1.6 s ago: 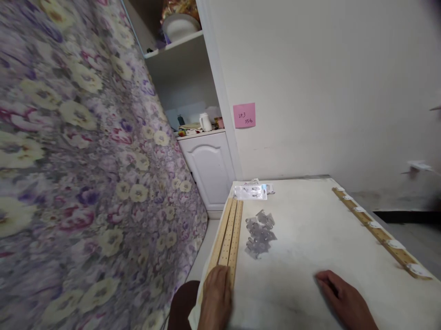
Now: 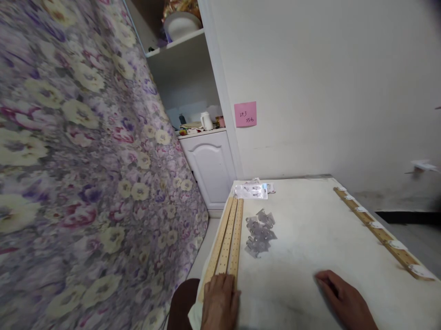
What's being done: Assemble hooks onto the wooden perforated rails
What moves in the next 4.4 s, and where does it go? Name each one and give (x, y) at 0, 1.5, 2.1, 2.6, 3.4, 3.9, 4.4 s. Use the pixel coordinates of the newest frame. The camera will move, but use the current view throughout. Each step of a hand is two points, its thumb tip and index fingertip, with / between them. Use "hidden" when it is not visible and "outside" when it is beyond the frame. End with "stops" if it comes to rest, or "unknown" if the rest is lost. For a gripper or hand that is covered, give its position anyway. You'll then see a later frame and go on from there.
wooden perforated rail: (235, 245) (310, 264) (322, 281) (318, 278) (314, 273) stops
left hand: (235, 290)/(237, 284) (269, 285)/(278, 268) (257, 280)/(260, 266) (252, 275)/(254, 263) (249, 269)/(252, 258) (247, 271)/(250, 259) (242, 269)/(244, 258)
right hand: (319, 281)/(318, 282) (335, 280)/(330, 279) (323, 287)/(320, 272) (320, 285)/(315, 272) (318, 280)/(312, 267) stops

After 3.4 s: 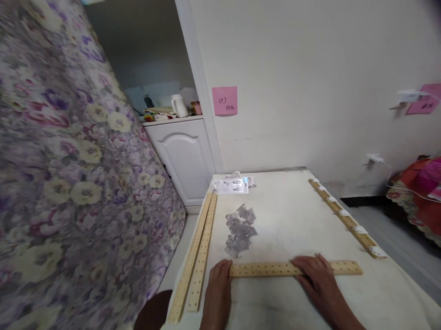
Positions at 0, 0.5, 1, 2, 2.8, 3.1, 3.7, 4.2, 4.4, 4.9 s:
clear adhesive hook: hidden hidden hidden hidden hidden hidden (248, 236) (247, 231) (252, 234) (259, 271)
left hand: (228, 276)/(232, 262) (226, 278)/(229, 263) (221, 277)/(223, 263) (189, 303)/(182, 279) (211, 298)/(207, 278) (225, 294)/(225, 278) (223, 296)/(225, 279) (224, 295)/(227, 279) (225, 294)/(226, 278) (250, 278)/(251, 282)
right hand: (297, 276)/(291, 264) (296, 278)/(292, 265) (296, 279)/(293, 266) (297, 280)/(295, 267) (282, 274)/(277, 262) (250, 272)/(241, 263) (259, 251)/(253, 242) (254, 230)/(252, 233) (259, 230)/(259, 235) (265, 269)/(269, 275)

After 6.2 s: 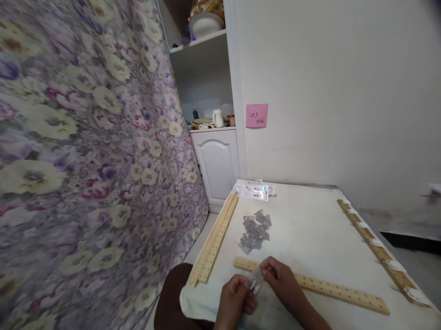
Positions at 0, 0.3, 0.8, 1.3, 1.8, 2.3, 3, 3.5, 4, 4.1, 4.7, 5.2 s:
clear adhesive hook: (256, 281) (243, 271) (240, 263) (240, 262) (240, 261) (239, 259) (238, 259) (239, 259) (239, 258) (239, 257) (239, 256) hidden
left hand: (251, 278)/(249, 287) (238, 274)/(238, 281) (232, 264)/(234, 273) (232, 263)/(234, 273) (233, 262)/(234, 272) (232, 262)/(233, 272) (235, 263)/(240, 262) (235, 263)/(240, 264) (235, 263)/(240, 262) (235, 263)/(240, 261) (236, 262)/(240, 259) (243, 260)/(249, 253)
right hand: (264, 271)/(263, 275) (252, 260)/(250, 264) (248, 252)/(243, 253) (246, 253)/(242, 254) (247, 260)/(242, 257) (246, 266)/(240, 260) (245, 265)/(240, 263) (250, 268)/(239, 264) (250, 271)/(238, 267) (252, 271)/(238, 264) (249, 271)/(239, 270) (270, 271)/(261, 269)

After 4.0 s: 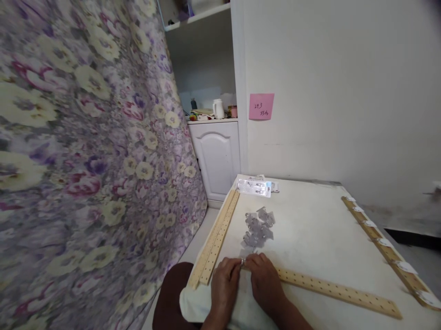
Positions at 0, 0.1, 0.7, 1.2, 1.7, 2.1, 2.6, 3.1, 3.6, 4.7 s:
clear adhesive hook: hidden hidden hidden hidden hidden (260, 242) (272, 258) (279, 268) (272, 270) (259, 263)
left hand: (239, 264)/(244, 263) (239, 264)/(243, 261) (240, 263)/(243, 259) (248, 261)/(253, 254) (260, 256)/(263, 253) (260, 258)/(266, 247) (267, 257)/(267, 248) (274, 268)/(272, 269) (269, 275)/(269, 286) (258, 271)/(259, 275)
right hand: (255, 272)/(242, 268) (257, 273)/(242, 265) (253, 272)/(243, 271) (276, 273)/(267, 271) (276, 271)/(267, 272) (278, 270)/(269, 270) (283, 256)/(276, 257) (283, 257)/(285, 265) (278, 264)/(274, 261) (268, 259)/(262, 256)

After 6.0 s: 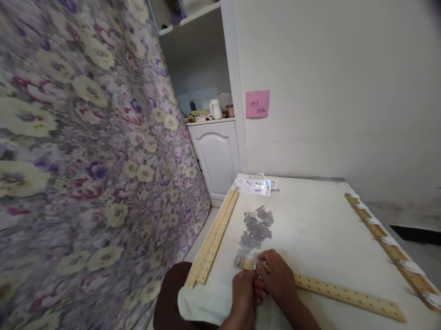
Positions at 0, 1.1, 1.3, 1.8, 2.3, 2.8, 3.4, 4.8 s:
wooden perforated rail: (312, 284) (312, 284) (312, 284) (312, 284) (312, 284) (312, 284) (312, 284) (297, 286)
clear adhesive hook: (257, 265) (255, 265) (256, 265) (256, 264) (256, 263) (257, 263) (257, 264) (240, 260)
left hand: (257, 271)/(260, 278) (258, 271)/(262, 280) (258, 271)/(262, 280) (258, 270)/(263, 280) (257, 270)/(264, 280) (255, 271)/(260, 278) (253, 284)/(252, 269) (252, 294)/(257, 297)
right hand: (264, 265)/(260, 261) (263, 264)/(261, 263) (263, 264)/(261, 263) (264, 263)/(261, 263) (264, 262)/(262, 264) (264, 263)/(261, 261) (270, 271)/(263, 262) (283, 285)/(278, 276)

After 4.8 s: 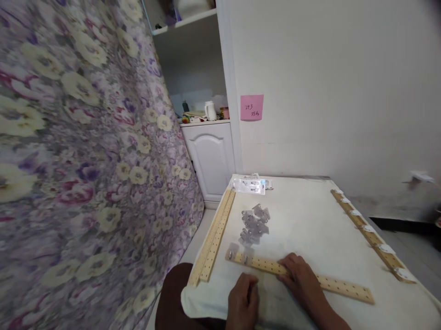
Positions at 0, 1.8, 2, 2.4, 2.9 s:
wooden perforated rail: (295, 274) (284, 272) stops
clear adhesive hook: hidden (275, 230) (278, 235) (268, 252) (263, 265)
right hand: (283, 275)/(278, 267) (284, 234)/(282, 237) (284, 238)/(285, 245) (273, 251)/(276, 259) (269, 262)/(272, 266)

